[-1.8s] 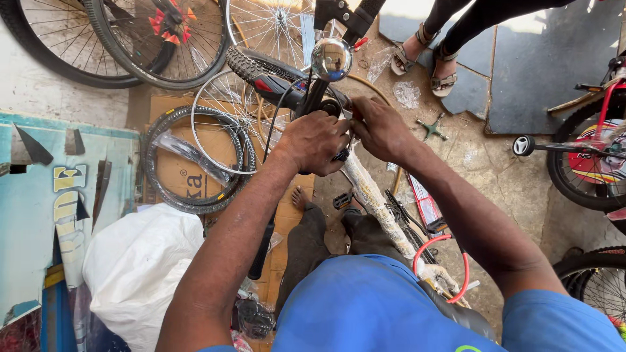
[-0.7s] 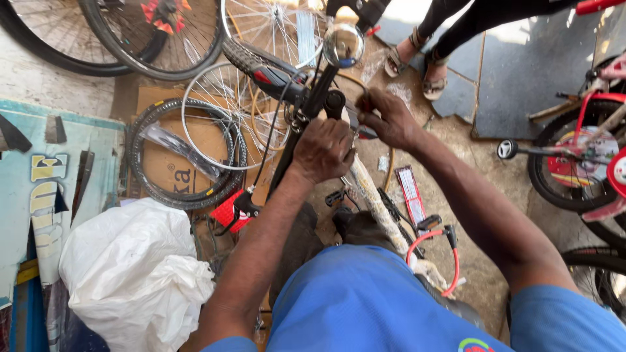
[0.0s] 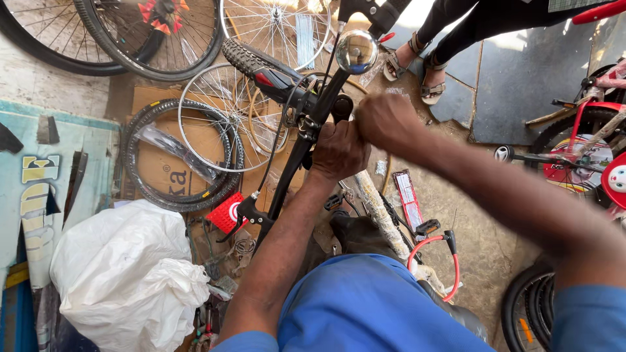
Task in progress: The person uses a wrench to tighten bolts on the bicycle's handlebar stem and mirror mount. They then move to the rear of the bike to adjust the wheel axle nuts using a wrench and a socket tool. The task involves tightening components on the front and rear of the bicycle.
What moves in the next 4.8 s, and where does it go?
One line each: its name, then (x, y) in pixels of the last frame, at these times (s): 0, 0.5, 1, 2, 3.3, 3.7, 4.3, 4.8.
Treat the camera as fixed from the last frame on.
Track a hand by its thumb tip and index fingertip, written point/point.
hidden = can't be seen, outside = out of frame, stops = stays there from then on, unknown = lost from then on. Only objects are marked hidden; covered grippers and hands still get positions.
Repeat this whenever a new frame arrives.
bicycle with wrapped frame and gold rack: (368, 191) (365, 194) (363, 198) (363, 202) (382, 177) (387, 172) (388, 177) (385, 177)
red-handled hex wrench: (376, 127) (379, 123) (371, 123) hidden (399, 123) (400, 103) (391, 110) (387, 112)
left hand: (364, 137)/(356, 144) (369, 138)/(364, 144) (370, 138)/(363, 145) (368, 140)/(360, 150) (380, 141)/(376, 148) (372, 126)/(365, 138) (375, 128)/(369, 141) (376, 129)/(372, 136)
right hand: (364, 119)/(369, 108) (426, 99)/(385, 108) (359, 111)/(380, 114) (375, 108)/(379, 108) (391, 109)/(391, 114) (367, 88)/(380, 108) (405, 104)/(384, 104) (388, 96)/(389, 115)

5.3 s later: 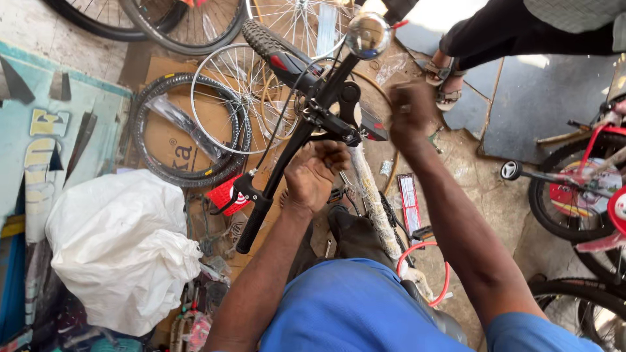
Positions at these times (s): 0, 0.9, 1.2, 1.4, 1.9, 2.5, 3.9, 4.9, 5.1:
bicycle with wrapped frame and gold rack: (365, 181) (365, 181) (365, 181) (365, 181) (365, 181) (348, 186) (346, 186) (351, 194) (352, 197)
red-handled hex wrench: (404, 110) (343, 168) (339, 176) (342, 173) (344, 170) (366, 122) (374, 120) (377, 130) (384, 134)
left hand: (308, 143)/(333, 144) (325, 162)/(336, 150) (314, 154)/(338, 152) (315, 151)/(338, 151) (323, 150)/(348, 153) (268, 186)/(266, 182) (255, 202)/(244, 191) (251, 198)/(242, 189) (245, 193)/(237, 187)
right hand: (398, 86)/(399, 95) (329, 181)/(339, 179) (331, 188)/(326, 177) (332, 188)/(327, 180) (339, 184)/(334, 179) (348, 135)/(349, 130) (348, 128)/(351, 114) (358, 124)/(355, 126) (364, 134)/(356, 124)

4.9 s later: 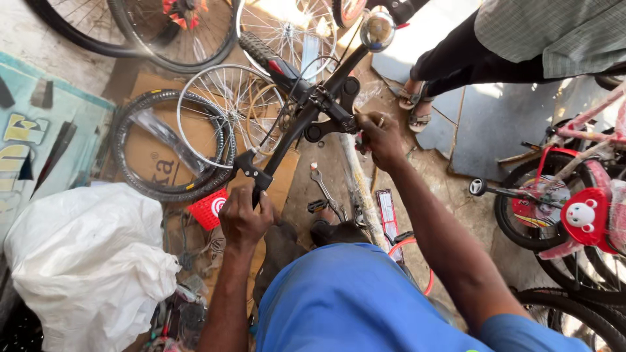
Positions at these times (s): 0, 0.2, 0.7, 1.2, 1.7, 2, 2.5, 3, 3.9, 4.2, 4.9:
bicycle with wrapped frame and gold rack: (358, 183) (358, 188) (359, 185) (372, 179) (388, 175) (396, 180) (396, 194) (406, 185) (393, 180) stops
left hand: (260, 192)/(252, 183) (254, 187)/(247, 181) (274, 193)/(259, 187) (260, 169)/(252, 168) (239, 95)/(230, 88) (291, 217)/(277, 214) (251, 116)/(243, 103) (284, 22)/(286, 7) (247, 144)/(226, 104) (244, 136)/(222, 117) (245, 146)/(226, 119)
right hand: (359, 120)/(356, 122) (365, 129)/(356, 120) (442, 12)/(423, 6) (468, 15)/(457, 18) (486, 95)/(474, 93) (412, 10)/(403, 4) (510, 139)/(496, 124) (470, 202)/(467, 189) (491, 76)/(475, 75) (489, 82)/(474, 78) (512, 60)/(502, 54)

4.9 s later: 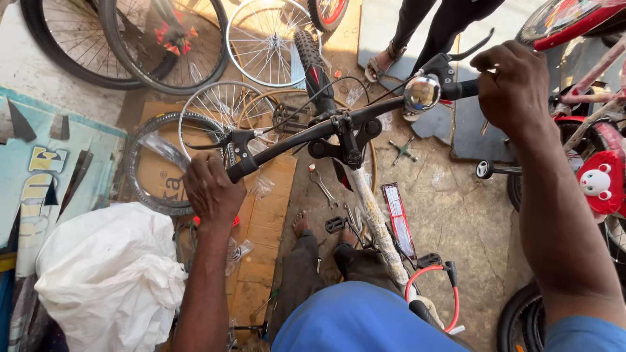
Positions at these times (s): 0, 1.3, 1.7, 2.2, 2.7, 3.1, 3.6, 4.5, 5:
bicycle with wrapped frame and gold rack: (370, 207) (367, 185) (367, 181) (375, 179) (370, 185) (370, 188) (371, 205) (399, 201) (427, 200)
red-handled hex wrench: hidden (471, 65) (475, 64) (469, 55) (463, 46) (459, 45) (461, 105) (415, 227) (389, 296)
left hand: (238, 173)/(218, 151) (234, 146)/(215, 123) (231, 137)/(213, 114) (241, 144)/(208, 97) (244, 152)/(215, 128) (239, 149)/(214, 107) (240, 162)/(220, 140) (296, 114)/(271, 94) (344, 66)/(320, 33)
right hand: (485, 74)/(475, 68) (471, 56)/(479, 64) (478, 52)/(485, 65) (456, 39)/(469, 20) (452, 40)/(470, 52) (452, 39)/(458, 28) (452, 97)/(460, 108) (520, 159)/(525, 155) (424, 284)/(424, 278)

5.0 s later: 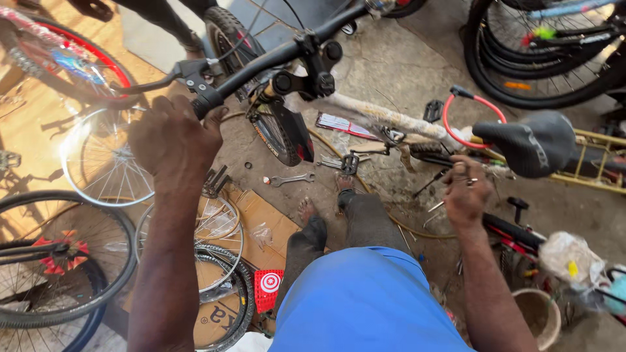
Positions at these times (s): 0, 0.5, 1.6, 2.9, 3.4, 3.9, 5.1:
bicycle with wrapped frame and gold rack: (383, 115) (378, 98) (379, 92) (248, 101) stops
red-handled hex wrench: (448, 198) (385, 250) (373, 311) (370, 305) (380, 303) (382, 298) (372, 291)
left hand: (221, 113)/(179, 117) (219, 90)/(182, 94) (258, 102)/(242, 107) (336, 283)/(334, 270) (366, 306)/(361, 298) outside/(375, 351) (438, 257)/(437, 246)
right hand: (457, 162)/(452, 159) (377, 249)/(377, 244) (370, 310)/(372, 307) (371, 310)/(377, 297) (375, 306)/(366, 299) (389, 296)/(380, 294) (375, 286)/(367, 288)

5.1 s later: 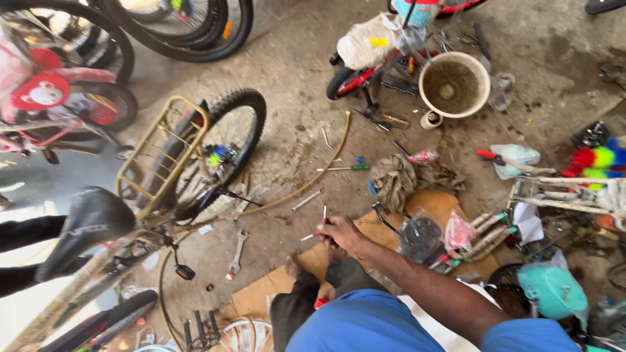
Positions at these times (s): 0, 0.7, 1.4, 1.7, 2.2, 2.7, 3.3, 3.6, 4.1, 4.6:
red-handled hex wrench: (322, 228) (296, 224) (314, 226) (329, 225) (335, 207) (365, 160) (373, 143) (335, 137) (312, 172) (271, 204)
small silver metal piece: hidden hidden hidden hidden hidden hidden (201, 9) (201, 9) (201, 9) (223, 78)
left hand: (249, 184)/(243, 180) (281, 254)/(277, 248) (304, 246)/(300, 245) (320, 243)/(315, 243) (326, 223)/(321, 220) (350, 169)/(348, 167) (357, 155)/(356, 155) (335, 152)/(331, 152) (318, 180)/(312, 182) (275, 215)/(271, 212)
right hand: (318, 224)/(318, 232) (304, 224)/(299, 224) (316, 222)/(313, 223) (332, 219)/(327, 221) (339, 207)/(335, 206) (368, 163)/(364, 161) (373, 143)/(368, 143) (338, 139)/(334, 143) (255, 91)/(260, 83) (265, 86)/(273, 74)

